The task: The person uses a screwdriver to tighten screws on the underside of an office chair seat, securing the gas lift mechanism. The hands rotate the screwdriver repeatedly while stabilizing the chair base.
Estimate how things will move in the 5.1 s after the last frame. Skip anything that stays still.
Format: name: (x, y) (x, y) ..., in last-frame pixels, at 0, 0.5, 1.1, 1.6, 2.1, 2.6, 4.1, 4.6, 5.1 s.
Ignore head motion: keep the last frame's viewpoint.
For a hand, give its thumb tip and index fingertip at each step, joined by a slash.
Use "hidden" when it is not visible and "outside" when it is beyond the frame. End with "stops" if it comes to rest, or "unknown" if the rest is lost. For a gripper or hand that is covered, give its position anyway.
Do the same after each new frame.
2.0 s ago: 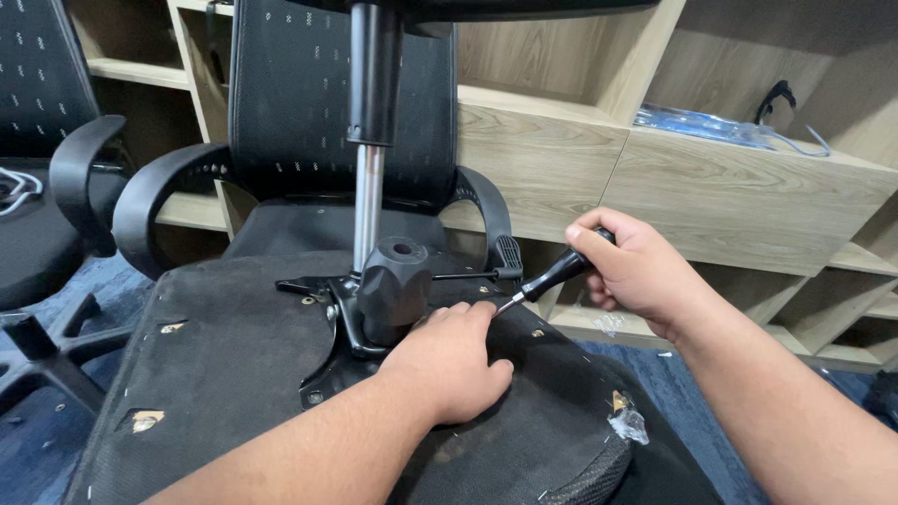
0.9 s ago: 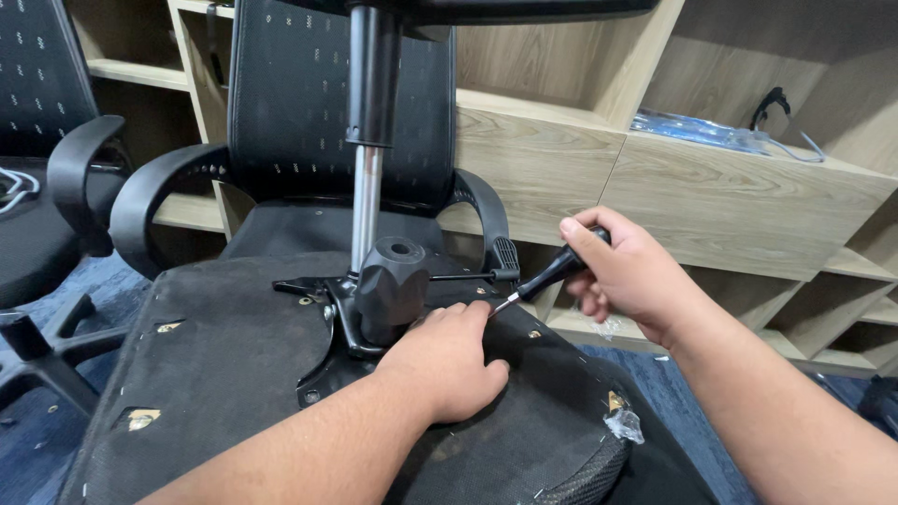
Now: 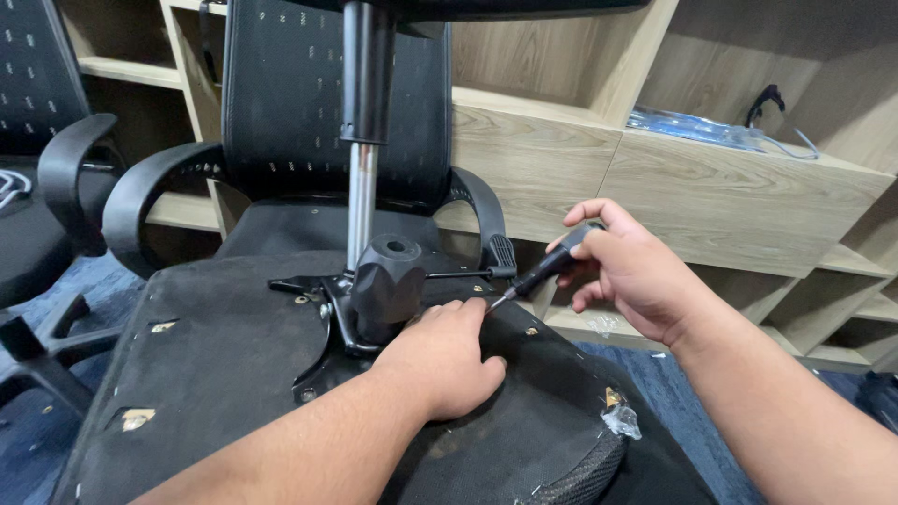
right hand: (582, 241)/(571, 228) (570, 235)/(564, 243) (563, 227)/(560, 242) (571, 229)/(567, 236) (572, 229)/(565, 235) (575, 242)/(569, 230) (574, 235)/(565, 235) (572, 234)/(565, 238) (565, 234)/(564, 239)

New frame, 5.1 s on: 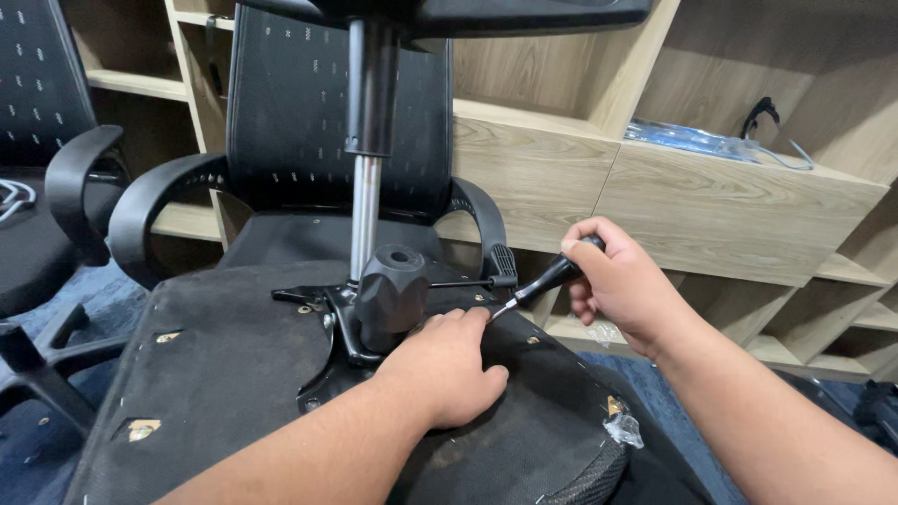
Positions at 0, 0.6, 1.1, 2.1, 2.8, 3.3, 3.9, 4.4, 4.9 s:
right hand: (564, 245)/(563, 249) (575, 231)/(564, 250) (568, 234)/(562, 251) (572, 250)/(563, 241) (578, 257)/(570, 239) (568, 238)/(563, 261) (567, 235)/(563, 254) (580, 252)/(568, 244) (577, 236)/(561, 251)

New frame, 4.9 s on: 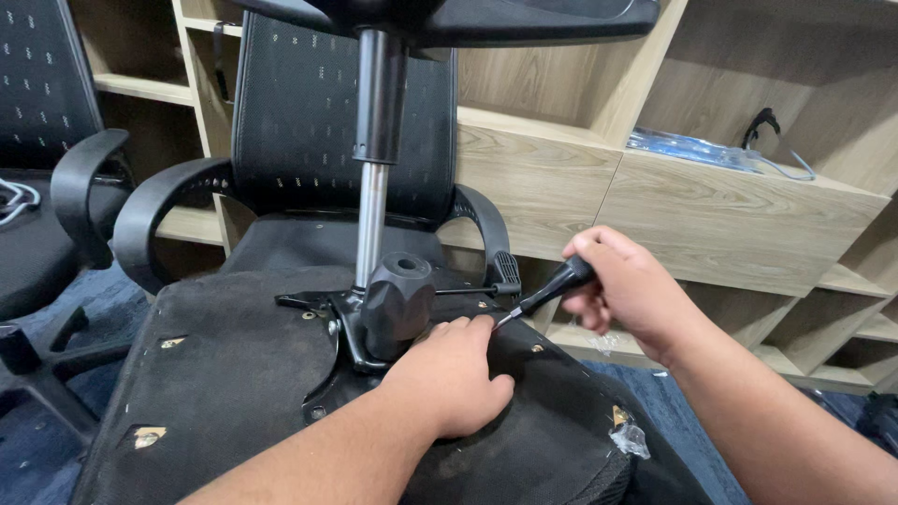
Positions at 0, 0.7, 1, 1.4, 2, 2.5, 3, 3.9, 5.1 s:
right hand: (580, 244)/(564, 258) (570, 249)/(567, 266) (581, 256)/(569, 251) (582, 261)/(571, 246) (588, 248)/(569, 246) (567, 252)/(559, 251) (579, 255)/(565, 236) (590, 258)/(573, 248) (569, 247)/(562, 258)

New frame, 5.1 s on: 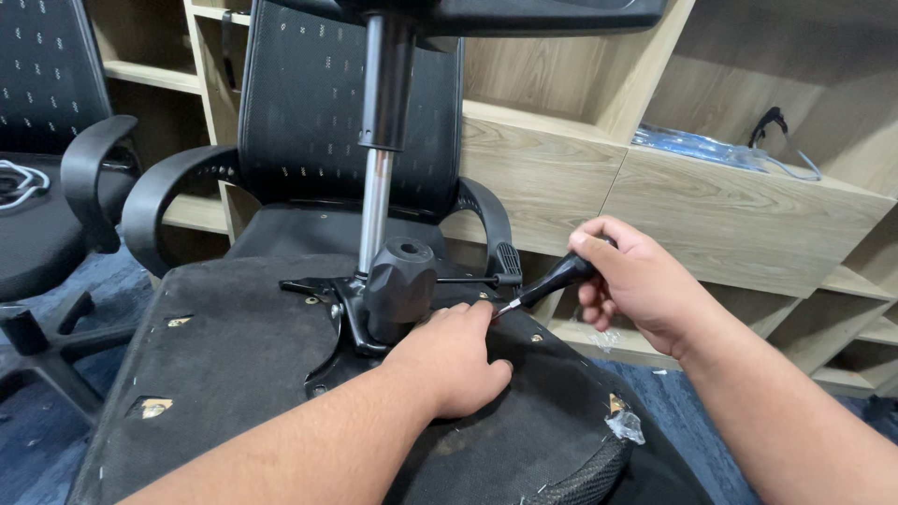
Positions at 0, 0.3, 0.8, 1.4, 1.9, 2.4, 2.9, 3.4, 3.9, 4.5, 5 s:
right hand: (575, 239)/(567, 250) (577, 232)/(567, 253) (574, 242)/(569, 245) (570, 241)/(571, 253) (577, 250)/(570, 244) (577, 251)/(568, 245) (575, 242)/(563, 255) (577, 234)/(567, 251) (585, 218)/(566, 247) (587, 249)/(576, 240) (585, 241)/(576, 250)

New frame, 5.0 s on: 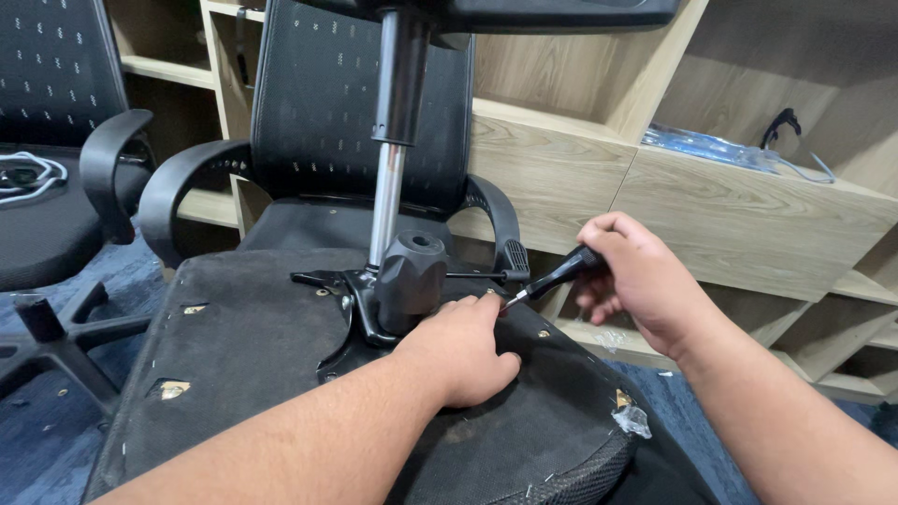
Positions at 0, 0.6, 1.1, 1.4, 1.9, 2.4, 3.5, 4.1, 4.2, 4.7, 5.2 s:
right hand: (593, 236)/(584, 246) (587, 245)/(579, 236) (583, 252)/(580, 239) (588, 240)/(584, 241) (593, 249)/(585, 243) (587, 228)/(578, 248) (590, 228)/(579, 247) (593, 246)/(587, 242) (586, 231)/(579, 243) (583, 245)/(580, 238) (585, 239)/(579, 244)

